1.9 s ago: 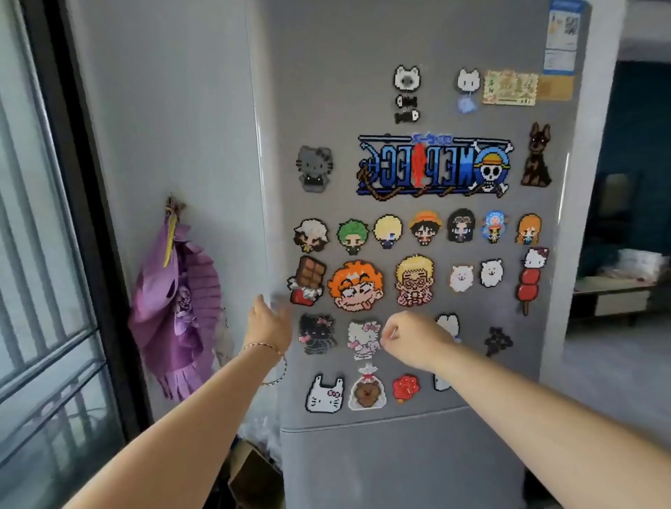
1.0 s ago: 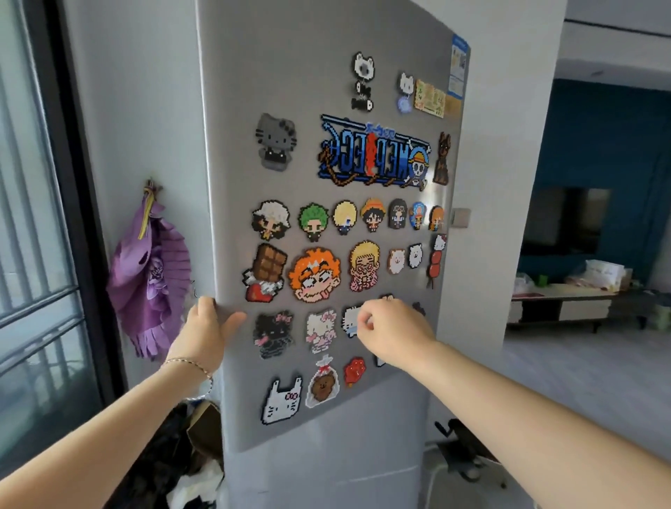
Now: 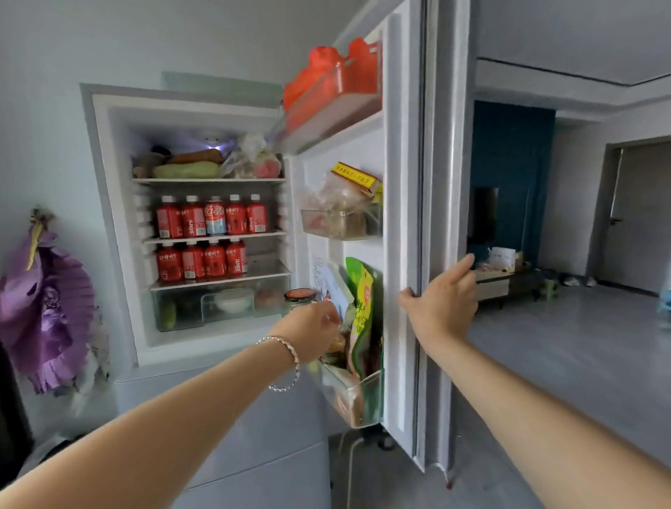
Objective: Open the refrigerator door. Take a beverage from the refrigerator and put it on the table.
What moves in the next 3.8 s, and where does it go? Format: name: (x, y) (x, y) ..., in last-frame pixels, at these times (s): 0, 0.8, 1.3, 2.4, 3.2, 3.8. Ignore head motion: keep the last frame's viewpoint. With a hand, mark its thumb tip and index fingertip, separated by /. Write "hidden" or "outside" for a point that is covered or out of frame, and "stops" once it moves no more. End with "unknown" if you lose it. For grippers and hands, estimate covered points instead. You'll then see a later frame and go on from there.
gray refrigerator door with magnets: (372, 231) (418, 220) (418, 220) hidden hidden hidden
red and blue soda can: (215, 217) (215, 217) (215, 217) (218, 224) (219, 223) (198, 234)
red juice bottle with white cap: (236, 216) (236, 216) (236, 216) (236, 216) (237, 216) (218, 231)
red juice bottle with white cap: (257, 215) (257, 215) (257, 215) (260, 220) (267, 223) (256, 250)
left hand: (330, 322)/(337, 323) (264, 290)/(264, 297) (182, 228)/(185, 231) (228, 203)/(224, 202) (229, 209)/(225, 204) (210, 222)/(207, 207)
right hand: (403, 286)/(471, 254) (298, 291)/(296, 298) (228, 238)/(231, 242) (237, 202)/(247, 202) (230, 199)/(238, 200) (215, 216)/(228, 215)

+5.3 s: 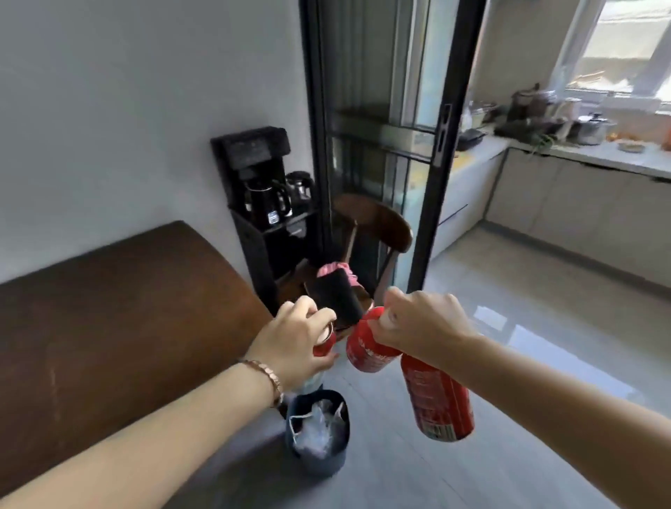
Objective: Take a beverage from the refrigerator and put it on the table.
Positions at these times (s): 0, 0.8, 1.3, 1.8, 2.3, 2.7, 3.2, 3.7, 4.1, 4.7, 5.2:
red and blue soda can: (317, 355) (122, 296) (115, 262) (126, 247) (125, 249) (124, 251) (124, 250) (121, 253) (121, 253) hidden hidden
red juice bottle with white cap: (371, 340) (179, 283) (153, 261) (146, 249) (145, 246) (145, 246) (145, 246) (145, 246) (145, 246) hidden hidden
red juice bottle with white cap: (436, 394) (199, 273) (154, 250) (154, 235) (158, 228) (156, 229) (160, 231) (160, 233) (160, 233) hidden hidden
left hand: (343, 346)/(339, 310) (137, 285)/(124, 277) (125, 261)/(118, 254) (132, 246)/(126, 238) (142, 245)/(124, 228) (133, 254)/(117, 243) (131, 253)/(117, 239) (124, 251)/(126, 253) (160, 231)/(164, 235) (503, 316)/(509, 322) unknown
right hand: (367, 301)/(385, 295) (157, 259)/(172, 252) (135, 241)/(147, 238) (126, 235)/(134, 231) (152, 218)/(154, 216) (154, 239)/(161, 229) (161, 244)/(162, 227) (166, 243)/(172, 243) (181, 230)/(189, 232) (602, 420)/(620, 427) unknown

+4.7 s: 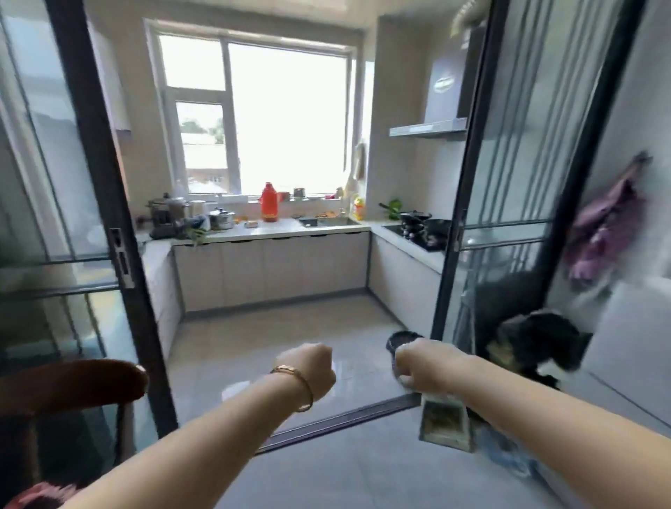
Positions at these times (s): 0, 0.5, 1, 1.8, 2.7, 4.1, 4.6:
red juice bottle with white cap: hidden outside outside outside outside (644, 246) (527, 299)
red juice bottle with white cap: hidden outside outside outside outside outside (524, 286)
red juice bottle with white cap: hidden outside outside outside outside outside (555, 279)
left hand: (325, 364)/(326, 365) (604, 259)/(593, 266) outside outside outside outside/(669, 225) (531, 262)/(516, 268)
right hand: (398, 373)/(401, 371) outside outside outside outside outside (537, 254)/(535, 251)

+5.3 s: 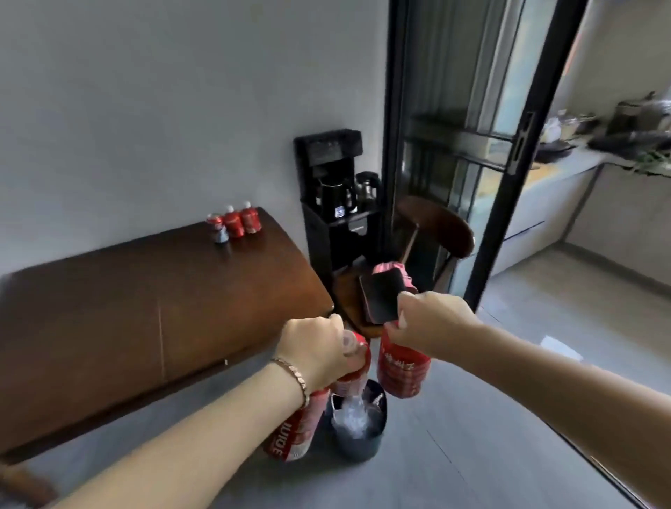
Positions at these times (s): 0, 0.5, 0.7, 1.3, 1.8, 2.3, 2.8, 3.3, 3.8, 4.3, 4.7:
red juice bottle with white cap: (296, 425) (188, 317) (176, 294) (180, 263) (185, 260) (184, 263) (184, 263) (184, 263) (181, 258) (175, 240) (172, 236)
red juice bottle with white cap: (351, 365) (216, 277) (194, 260) (191, 240) (188, 238) (188, 243) (177, 231) (176, 228) stops
red juice bottle with white cap: (403, 362) (265, 271) (240, 251) (207, 230) (206, 235) (205, 230) (196, 231) stops
left hand: (366, 336)/(339, 327) (223, 261)/(202, 264) (199, 247)/(180, 249) (194, 233)/(182, 234) (193, 238)/(182, 237) (188, 233)/(179, 238) (181, 226)/(173, 226) (183, 232)/(177, 225) (170, 238)/(163, 232) (150, 254)/(154, 251) (166, 216)/(160, 216)
right hand: (379, 313)/(398, 308) (242, 252)/(256, 247) (222, 237)/(235, 234) (199, 221)/(208, 221) (196, 227)/(204, 227) (194, 222)/(202, 222) (185, 223)/(192, 220) (191, 230)/(192, 222) (186, 259)/(170, 254) (171, 240)/(183, 236) (170, 241)/(179, 234)

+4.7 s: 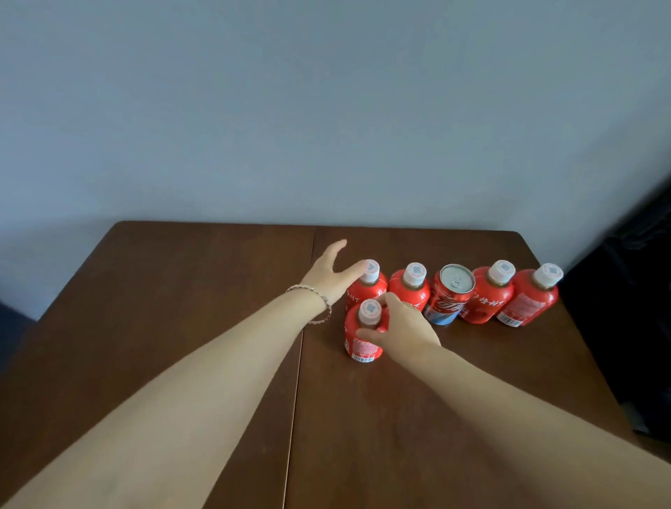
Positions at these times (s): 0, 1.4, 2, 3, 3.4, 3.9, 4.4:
left hand: (366, 261)/(346, 239) outside unknown

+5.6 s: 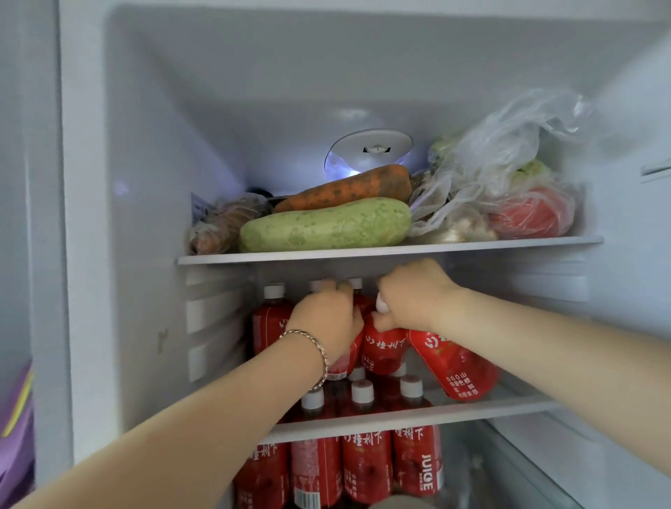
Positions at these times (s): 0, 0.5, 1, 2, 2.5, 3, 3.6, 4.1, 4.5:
red juice bottle with white cap: (341, 341) (296, 493) hidden hidden hidden hidden hidden hidden hidden
red juice bottle with white cap: (384, 341) (387, 418) hidden hidden hidden hidden hidden hidden hidden
red juice bottle with white cap: (454, 362) (518, 507) hidden hidden hidden hidden hidden hidden hidden
left hand: (357, 302)/(343, 290) (336, 358)/(309, 351) unknown
right hand: (367, 313)/(391, 307) (356, 377)/(380, 355) unknown

